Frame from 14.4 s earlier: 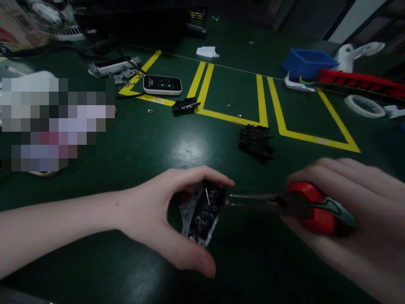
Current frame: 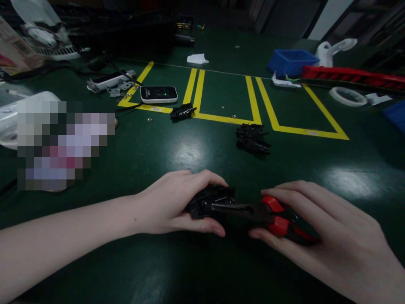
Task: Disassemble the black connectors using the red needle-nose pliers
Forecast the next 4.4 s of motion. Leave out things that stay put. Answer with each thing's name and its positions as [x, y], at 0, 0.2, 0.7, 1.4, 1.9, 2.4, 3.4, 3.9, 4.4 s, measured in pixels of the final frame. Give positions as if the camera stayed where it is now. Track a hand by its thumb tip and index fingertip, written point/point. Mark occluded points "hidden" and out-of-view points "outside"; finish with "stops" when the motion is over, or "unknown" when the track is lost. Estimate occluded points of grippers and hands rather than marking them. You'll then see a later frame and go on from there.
red needle-nose pliers: [268, 216] [266, 217] [262, 216] [263, 220] [262, 217] [267, 211] [266, 207] [281, 199] [272, 209]
black connector: [212, 203] [212, 203] [210, 205] [211, 210] [210, 207] [211, 199] [209, 202] [210, 192] [213, 194]
left hand: [231, 241]/[227, 190] [232, 239]/[227, 190] [225, 228]/[229, 191] [229, 238]/[229, 203] [227, 231]/[228, 200] [222, 222]/[234, 186] [216, 251]/[230, 184] [217, 232]/[223, 172] [219, 231]/[227, 171]
right hand: [256, 227]/[262, 200] [253, 229]/[261, 201] [248, 231]/[260, 203] [252, 230]/[261, 208] [250, 224]/[259, 204] [252, 221]/[270, 204] [262, 216]/[261, 191] [269, 210]/[278, 186] [264, 218]/[270, 197]

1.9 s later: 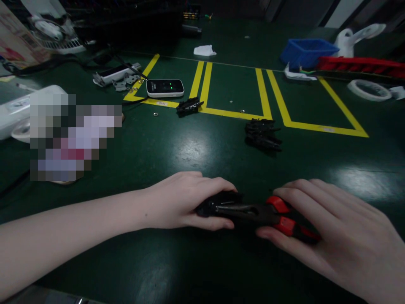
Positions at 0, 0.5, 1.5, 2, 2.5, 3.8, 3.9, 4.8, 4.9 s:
red needle-nose pliers: [273, 217] [279, 210] [278, 207] [296, 199] [285, 209] [273, 209] stops
black connector: [218, 204] [219, 196] [217, 200] [219, 189] [222, 191] [216, 197] [217, 199] [213, 195] [214, 195]
left hand: [236, 230]/[237, 198] [232, 220]/[243, 184] [224, 249]/[240, 181] [226, 230]/[233, 169] [228, 229]/[237, 168] [236, 234]/[236, 174] [238, 238]/[234, 178] [238, 232]/[235, 170] [241, 237]/[234, 171]
right hand: [261, 223]/[270, 203] [263, 221]/[283, 203] [275, 216]/[273, 190] [283, 209]/[292, 185] [276, 217]/[283, 197] [273, 210]/[272, 204] [279, 211]/[274, 203] [264, 213]/[267, 209] [268, 213]/[269, 208]

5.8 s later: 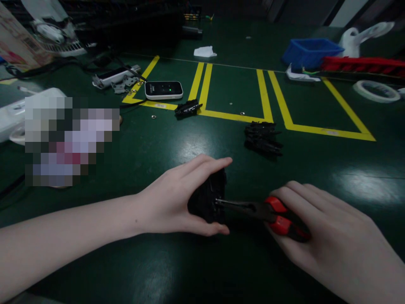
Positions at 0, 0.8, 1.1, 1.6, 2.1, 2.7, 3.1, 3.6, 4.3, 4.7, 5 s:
red needle-nose pliers: [270, 214] [273, 215] [271, 211] [271, 215] [276, 219] [280, 226] [281, 226] [279, 226] [271, 224] [271, 222] [281, 222]
black connector: [209, 197] [210, 199] [209, 199] [209, 202] [209, 208] [211, 210] [210, 209] [210, 211] [206, 211] [206, 210] [207, 208]
left hand: [227, 230]/[238, 161] [232, 240]/[232, 170] [229, 239]/[234, 170] [230, 245]/[239, 173] [226, 249]/[238, 180] [228, 255]/[240, 181] [229, 256]/[238, 179] [230, 259]/[238, 183] [224, 245]/[234, 183] [227, 255]/[238, 183] [229, 260]/[239, 181]
right hand: [276, 221]/[269, 211] [284, 218]/[270, 204] [280, 217]/[272, 205] [280, 219]/[273, 211] [283, 223]/[274, 211] [280, 227]/[273, 218] [283, 227]/[275, 215] [285, 227]/[271, 215] [283, 227]/[268, 215] [282, 226]/[270, 212] [279, 222]/[273, 209]

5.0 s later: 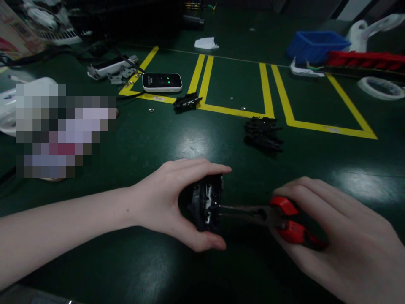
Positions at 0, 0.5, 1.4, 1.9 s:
red needle-nose pliers: [278, 218] [284, 200] [314, 188] [317, 199]
black connector: [204, 203] [204, 188] [210, 179] [226, 182]
left hand: [224, 255]/[237, 176] [213, 243]/[240, 160] [228, 219]/[240, 150] [243, 216]/[254, 152]
right hand: [276, 219]/[270, 205] [263, 201]/[265, 199] [289, 199]/[276, 167] [305, 208]/[307, 171]

